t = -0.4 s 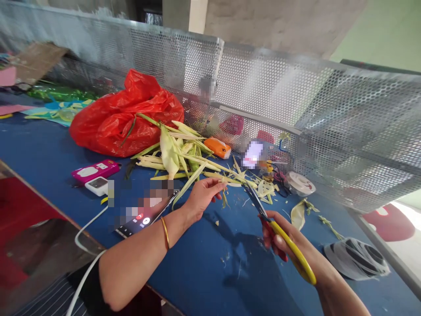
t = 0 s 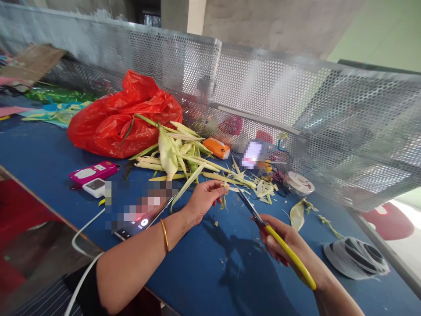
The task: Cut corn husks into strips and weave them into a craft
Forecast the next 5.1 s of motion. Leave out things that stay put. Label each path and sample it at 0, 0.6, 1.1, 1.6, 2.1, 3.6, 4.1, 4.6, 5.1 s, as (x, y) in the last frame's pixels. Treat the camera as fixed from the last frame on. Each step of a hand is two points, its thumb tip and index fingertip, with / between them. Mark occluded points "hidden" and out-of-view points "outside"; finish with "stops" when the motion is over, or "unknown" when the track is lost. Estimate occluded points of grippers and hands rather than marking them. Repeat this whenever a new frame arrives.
scissors with red and yellow handles: (264, 226) (265, 228) (265, 228) (271, 220) (263, 223) (264, 229) (263, 224) stops
small woven corn husk piece: (225, 191) (226, 192) (225, 193) (223, 194) (228, 190) (234, 196) (231, 197) (237, 201) (249, 222)
left hand: (231, 189)/(228, 189) (231, 190)/(229, 192) (232, 191)/(228, 192) (230, 190)/(221, 187) (230, 189)/(228, 189) (230, 201)/(231, 198) (231, 199)/(230, 196) (234, 201)/(233, 206) (254, 224)/(249, 233)
right hand: (262, 232)/(251, 220) (258, 232)/(248, 220) (259, 233)/(248, 221) (266, 225)/(255, 211) (255, 235)/(250, 214) (254, 237)/(251, 219) (266, 229)/(266, 217) (257, 218)/(257, 210) (249, 219)/(247, 226)

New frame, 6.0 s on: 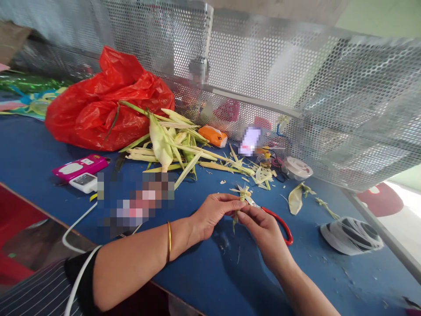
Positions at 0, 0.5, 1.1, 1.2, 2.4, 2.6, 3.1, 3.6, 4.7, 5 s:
small woven corn husk piece: (242, 200) (239, 197) (233, 195) (234, 195) (232, 194) (233, 195) (234, 196) (236, 200) stops
left hand: (250, 204)/(245, 203) (249, 202)/(245, 204) (239, 191)/(238, 196) (241, 193)/(239, 197) (243, 200)/(236, 204) (245, 202)/(238, 205) (247, 202)/(238, 205) (249, 208)/(240, 210) (248, 204)/(240, 206) (246, 202)/(240, 204)
right hand: (237, 212)/(232, 212) (234, 213)/(234, 228) (236, 210)/(236, 221) (236, 211)/(236, 222) (250, 206)/(248, 221) (248, 207)/(245, 212) (239, 211)/(242, 226) (240, 209)/(238, 217) stops

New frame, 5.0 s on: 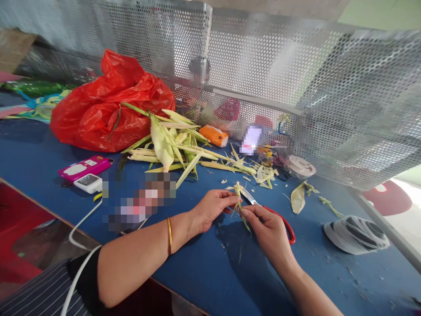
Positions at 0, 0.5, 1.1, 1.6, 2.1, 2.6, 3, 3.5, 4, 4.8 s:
small woven corn husk piece: (238, 197) (239, 197) (249, 206) (249, 206) (305, 185) (299, 184) stops
long pale green corn husk: hidden hidden hidden hidden hidden hidden (199, 156) (213, 150) (244, 180) (237, 176)
left hand: (247, 201)/(241, 203) (248, 204)/(241, 206) (251, 203)/(246, 215) (249, 213)/(245, 215) (236, 198)/(234, 201) (234, 190)/(234, 201) (219, 173)/(224, 193) (220, 175)/(223, 190) (252, 196)/(243, 195) (250, 189)/(239, 204)
right hand: (241, 209)/(238, 214) (247, 206)/(245, 211) (249, 203)/(247, 211) (247, 202)/(249, 209) (311, 180)/(297, 186) (245, 206)/(241, 201) (205, 159)/(201, 158) (225, 167)/(223, 170) (242, 199)/(247, 198) (256, 194)/(256, 199)

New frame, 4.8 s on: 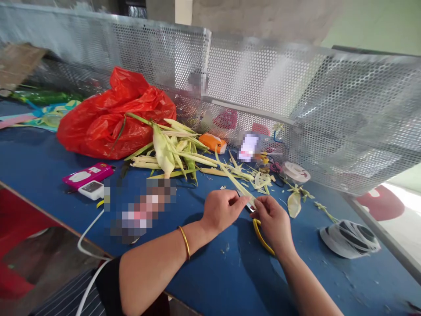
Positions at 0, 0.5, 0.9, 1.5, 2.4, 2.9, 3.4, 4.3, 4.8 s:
scissors with red and yellow handles: (258, 219) (259, 218) (259, 211) (257, 208) (260, 211) (265, 218) stops
long pale green corn husk: (236, 182) (234, 193) (228, 186) (227, 185) (215, 202) (223, 218) (236, 226) (233, 227) (231, 228)
left hand: (248, 195)/(238, 209) (235, 195)/(234, 203) (230, 188)/(230, 193) (232, 187)/(230, 191) (227, 184)/(229, 187) (238, 192)/(231, 192) (235, 190)/(234, 195) stops
right hand: (254, 200)/(255, 205) (265, 219)/(262, 211) (263, 218)/(256, 203) (249, 217)/(249, 203) (261, 213)/(259, 205) (234, 186)/(236, 192) (231, 193)/(237, 197) (234, 191)/(237, 194) (233, 191)/(237, 194)

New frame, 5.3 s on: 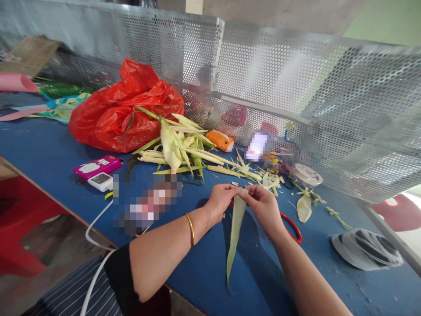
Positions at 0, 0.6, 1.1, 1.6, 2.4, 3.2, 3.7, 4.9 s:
long pale green corn husk: (236, 226) (233, 224) (232, 220) (232, 219) (234, 212) (229, 211) (239, 199) (241, 202)
left hand: (243, 188)/(241, 193) (244, 183)/(238, 192) (241, 183)/(237, 191) (239, 181)/(235, 189) (240, 185)/(239, 191) (236, 183)/(235, 188) (242, 186)/(240, 193) (244, 185)/(242, 193)

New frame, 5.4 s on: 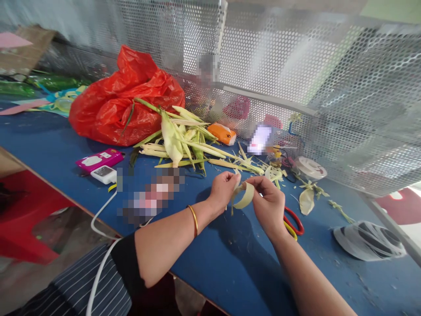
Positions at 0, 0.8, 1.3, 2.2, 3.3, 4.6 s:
scissors with red and yellow handles: (286, 219) (286, 219) (286, 219) (286, 219) (286, 219) (268, 204)
long pale green corn husk: (243, 195) (350, 234) (253, 194) (240, 193) (235, 211) (227, 199)
left hand: (240, 174)/(237, 183) (236, 175)/(235, 182) (253, 194)/(253, 196) (244, 182)/(249, 187) (248, 172)/(253, 184) (245, 176)/(240, 185)
right hand: (247, 185)/(246, 185) (329, 207)/(318, 208) (251, 190)/(254, 192) (235, 196)/(242, 202) (277, 188)/(274, 191) (282, 219)/(272, 199)

